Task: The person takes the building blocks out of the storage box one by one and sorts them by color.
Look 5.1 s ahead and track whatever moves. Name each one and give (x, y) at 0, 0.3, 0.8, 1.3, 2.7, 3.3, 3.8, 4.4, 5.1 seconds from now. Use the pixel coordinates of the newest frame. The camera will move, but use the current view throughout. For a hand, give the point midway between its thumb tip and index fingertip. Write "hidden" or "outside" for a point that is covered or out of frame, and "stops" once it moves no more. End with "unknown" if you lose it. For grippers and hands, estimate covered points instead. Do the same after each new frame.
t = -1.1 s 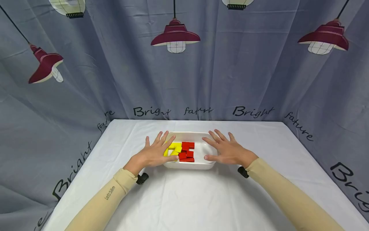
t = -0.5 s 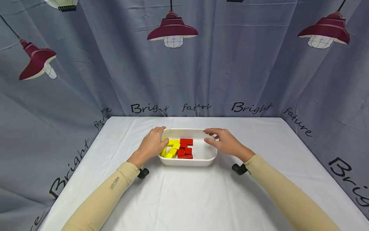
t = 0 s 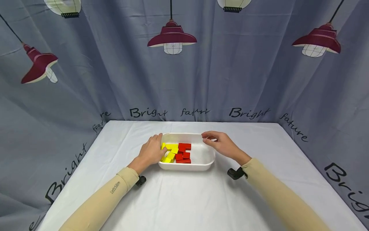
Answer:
right hand: (207, 138) (207, 136) (202, 130) (196, 131) (191, 143) (193, 147) (194, 148) (194, 148) (195, 145)

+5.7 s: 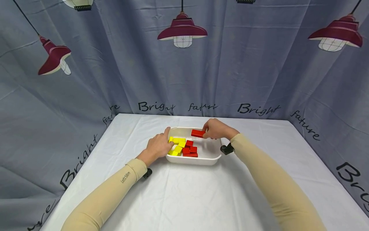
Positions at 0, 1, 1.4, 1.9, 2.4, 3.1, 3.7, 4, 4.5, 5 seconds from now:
long red rectangular block: (198, 133) (214, 127) (221, 128) (227, 133) (227, 137) stops
right hand: (207, 136) (223, 129) (230, 131) (236, 135) (237, 139) (236, 139) (237, 137) (234, 136) (228, 134) (222, 135)

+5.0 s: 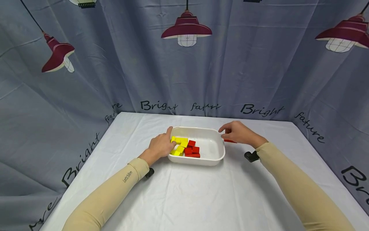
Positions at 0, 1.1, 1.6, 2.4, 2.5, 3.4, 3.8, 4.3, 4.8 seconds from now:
right hand: (225, 135) (211, 137) (202, 139) (199, 142) stops

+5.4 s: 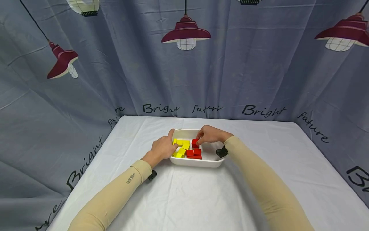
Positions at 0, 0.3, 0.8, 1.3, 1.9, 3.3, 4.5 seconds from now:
red cube block: (195, 143) (197, 142) (200, 140) (208, 137) (216, 131) (239, 134) (245, 140)
right hand: (201, 144) (202, 142) (206, 140) (214, 137) (223, 131) (247, 134) (252, 139)

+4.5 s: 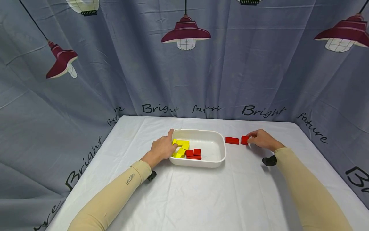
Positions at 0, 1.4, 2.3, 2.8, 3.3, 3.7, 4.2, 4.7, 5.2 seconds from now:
right hand: (252, 139) (244, 136) (240, 140) (241, 138) (246, 140) (248, 139) (248, 137) (242, 134) (231, 134)

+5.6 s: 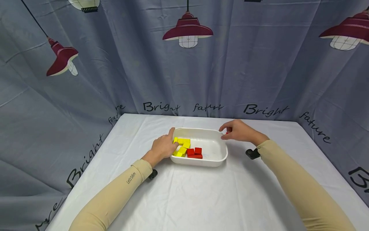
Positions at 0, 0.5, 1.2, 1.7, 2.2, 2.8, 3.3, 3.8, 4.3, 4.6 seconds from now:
red cube block: (198, 151) (198, 151) (198, 151) (198, 151) (198, 151) (198, 151) (199, 151) (200, 147) (208, 139) (214, 135)
right hand: (226, 136) (216, 141) (208, 146) (204, 149) (204, 152) (204, 152) (204, 151) (205, 147) (214, 139) (221, 134)

